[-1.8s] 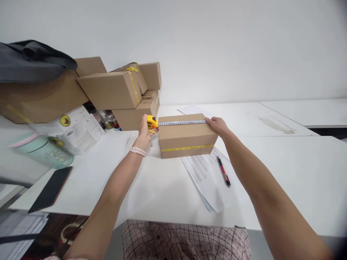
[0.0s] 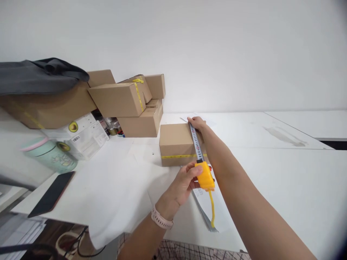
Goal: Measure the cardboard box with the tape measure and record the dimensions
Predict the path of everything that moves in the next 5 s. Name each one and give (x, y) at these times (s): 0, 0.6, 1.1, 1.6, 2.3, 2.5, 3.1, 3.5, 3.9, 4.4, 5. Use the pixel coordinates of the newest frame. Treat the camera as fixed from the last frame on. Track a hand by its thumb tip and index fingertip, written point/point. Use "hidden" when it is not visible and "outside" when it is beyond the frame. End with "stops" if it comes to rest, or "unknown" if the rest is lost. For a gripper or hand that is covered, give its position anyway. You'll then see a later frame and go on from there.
yellow tape measure: (205, 176) (207, 177) (162, 168) (159, 144) (194, 195) (195, 195) (184, 209) outside outside (177, 186) (169, 136)
cardboard box with yellow tape stripe: (182, 144) (182, 144) (182, 144) (184, 139) (184, 135) (184, 135) (183, 138) (182, 155) stops
printed paper sheets: (209, 202) (209, 202) (209, 202) (209, 202) (209, 202) (209, 202) (209, 202) (209, 202) (209, 202) (218, 191) (216, 189)
left hand: (203, 168)/(206, 168) (204, 164)/(207, 168) (162, 169)/(159, 160) (158, 142)/(156, 139) (197, 197)/(195, 185) (200, 199)/(195, 186) (184, 218)/(184, 193) outside/(191, 253) outside/(183, 221) unknown
right hand: (192, 123)/(192, 126) (187, 120)/(189, 124) (219, 127)/(212, 132) (203, 117)/(204, 122) (190, 114)/(195, 120) (189, 115)/(195, 120) (194, 115)/(195, 121) (221, 156)/(206, 158) (228, 207)/(225, 230) (212, 218)/(215, 211) (197, 211)/(198, 220)

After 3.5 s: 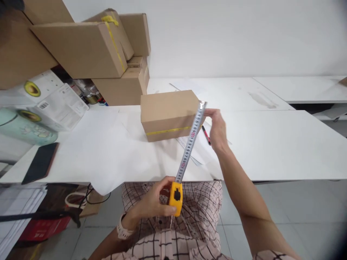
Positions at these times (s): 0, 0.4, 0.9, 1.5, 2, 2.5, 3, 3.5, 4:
yellow tape measure: (176, 199) (179, 193) (169, 144) (159, 99) (180, 97) (169, 96) (148, 97) (164, 93) (162, 109)
cardboard box with yellow tape stripe: (171, 115) (171, 115) (171, 115) (171, 115) (199, 111) (189, 107) (175, 108) (187, 106) (182, 110)
printed paper sheets: (200, 143) (200, 143) (203, 144) (201, 143) (204, 150) (194, 148) (188, 148) (187, 148) (187, 159)
left hand: (178, 210)/(181, 184) (182, 208)/(174, 167) unknown
right hand: (210, 110)/(196, 115) (211, 149)/(207, 166) (196, 163)/(199, 159) (185, 160)/(186, 166) (214, 156)/(217, 151) (209, 140)/(206, 132) (203, 133)/(206, 122) stops

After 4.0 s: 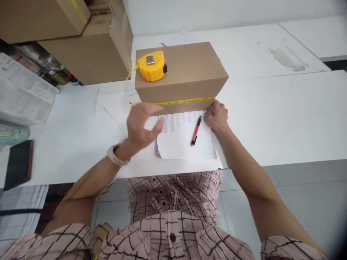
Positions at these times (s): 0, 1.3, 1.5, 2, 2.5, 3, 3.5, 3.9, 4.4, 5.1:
red and black pen: (196, 131) (199, 145) (216, 146) (207, 138) (210, 136) (207, 135) stops
left hand: (161, 115)/(161, 105) (168, 174)/(170, 160) (172, 174)/(172, 159) (179, 173)/(178, 157) (201, 175)/(192, 150) (199, 172)/(193, 150) stops
right hand: (208, 111)/(207, 100) (197, 142)/(193, 140) (199, 148)/(198, 141) (181, 134)/(184, 137) (185, 134)/(192, 138) stops

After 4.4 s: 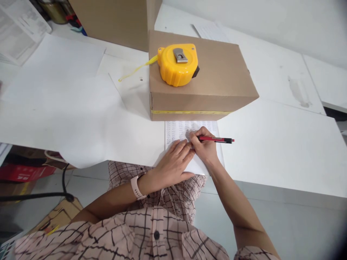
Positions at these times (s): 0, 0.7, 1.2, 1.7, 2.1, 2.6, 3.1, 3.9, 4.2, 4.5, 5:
yellow tape measure: (178, 65) (178, 65) (178, 65) (178, 65) (178, 65) (178, 65) (220, 95) (85, 36) (122, 40) (122, 42) (132, 106)
red and black pen: (212, 139) (214, 138) (215, 137) (215, 137) (226, 140) (212, 143) (215, 145) stops
left hand: (194, 174)/(194, 151) (194, 174)/(194, 151) (194, 174)/(194, 151) (194, 174)/(194, 151) (194, 173)/(195, 152) (187, 119)/(187, 96) (238, 89)/(220, 45) (81, 8)/(90, 27) (121, 13)/(120, 26) (120, 15)/(120, 30) (135, 105)/(141, 91)
right hand: (191, 133)/(197, 141) (192, 133)/(199, 140) (193, 132)/(200, 139) (192, 133)/(200, 140) (203, 129)/(207, 136) (220, 139)/(215, 130) (282, 113)/(249, 105) (245, 61)/(248, 63) (236, 63)/(221, 76) (234, 65)/(224, 80) (282, 29)/(267, 57)

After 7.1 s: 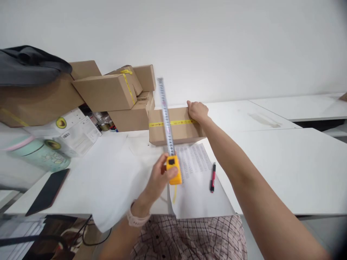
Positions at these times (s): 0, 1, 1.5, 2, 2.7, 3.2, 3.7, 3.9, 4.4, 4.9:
yellow tape measure: (173, 170) (191, 188) (186, 204) (194, 224) (166, 187) (162, 179) stops
cardboard box with yellow tape stripe: (177, 126) (177, 125) (178, 141) (180, 138) stops
red and black pen: (213, 178) (213, 178) (213, 178) (213, 178) (212, 179) (220, 174) (201, 180) (203, 178) stops
left hand: (177, 164)/(174, 158) (197, 188)/(193, 179) (191, 211)/(187, 191) (208, 247)/(202, 207) (170, 195)/(163, 172) (191, 208)/(189, 188) (198, 222)/(197, 194) stops
right hand: (188, 101)/(190, 109) (184, 99)/(188, 108) (196, 122)/(196, 128) (260, 114)/(239, 117) (208, 173)/(216, 172) (214, 175)/(209, 167) (191, 169)/(192, 178) (187, 174)/(193, 178) (189, 173)/(197, 181) (189, 174)/(197, 181)

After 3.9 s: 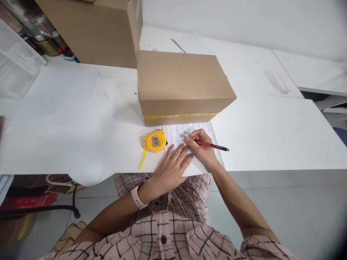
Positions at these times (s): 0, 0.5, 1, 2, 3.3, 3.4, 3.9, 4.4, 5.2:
yellow tape measure: (156, 141) (156, 141) (156, 141) (156, 141) (156, 141) (156, 141) (158, 141) (178, 138) (114, 72)
red and black pen: (208, 144) (208, 143) (208, 142) (209, 141) (211, 141) (219, 145) (204, 142) stops
left hand: (188, 176)/(192, 154) (187, 175)/(192, 154) (188, 175)/(192, 154) (188, 176)/(191, 154) (187, 175)/(191, 154) (189, 177)/(192, 157) (163, 148)/(158, 131) (184, 145)/(176, 111) (110, 53)/(111, 61)
right hand: (186, 136)/(192, 141) (188, 135)/(195, 144) (188, 136)/(196, 144) (189, 136)/(197, 143) (192, 134)/(199, 142) (200, 132)/(204, 139) (215, 139)/(208, 133) (224, 113)/(219, 127) (211, 65)/(204, 77)

